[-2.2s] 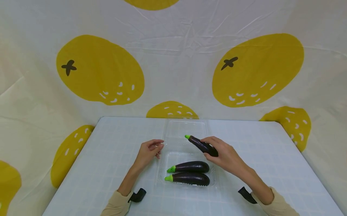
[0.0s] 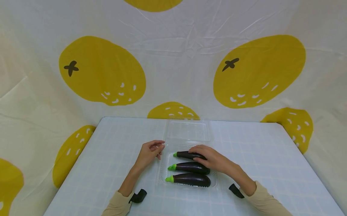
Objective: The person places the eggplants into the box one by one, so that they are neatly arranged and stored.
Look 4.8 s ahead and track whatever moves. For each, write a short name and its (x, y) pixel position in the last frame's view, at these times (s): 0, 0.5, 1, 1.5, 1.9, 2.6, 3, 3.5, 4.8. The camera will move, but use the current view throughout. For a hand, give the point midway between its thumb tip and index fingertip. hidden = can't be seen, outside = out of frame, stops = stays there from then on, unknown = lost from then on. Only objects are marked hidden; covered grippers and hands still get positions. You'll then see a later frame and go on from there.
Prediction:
left hand: (163, 146) (163, 146) (163, 146) (162, 143) (163, 139) stops
right hand: (191, 158) (191, 159) (197, 154) (205, 148) (208, 142) (210, 138) (211, 137) (211, 137) (215, 136)

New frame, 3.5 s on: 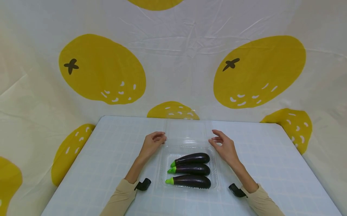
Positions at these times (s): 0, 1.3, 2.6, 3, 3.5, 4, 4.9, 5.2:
clear plastic clamshell box: (188, 150) (188, 149) (190, 153) (191, 157) (190, 161) (190, 163) stops
left hand: (164, 137) (163, 137) (161, 136) (160, 137) (160, 145) (159, 152) (158, 163) (157, 171)
right hand: (211, 137) (215, 136) (218, 142) (219, 146) (220, 152) (219, 158) (220, 169) (221, 174)

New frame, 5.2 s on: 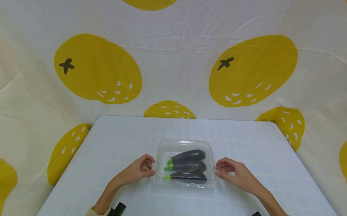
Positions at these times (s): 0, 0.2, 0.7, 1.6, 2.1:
left hand: (154, 170) (154, 177) (154, 186) (154, 184) (155, 184)
right hand: (216, 172) (216, 175) (218, 187) stops

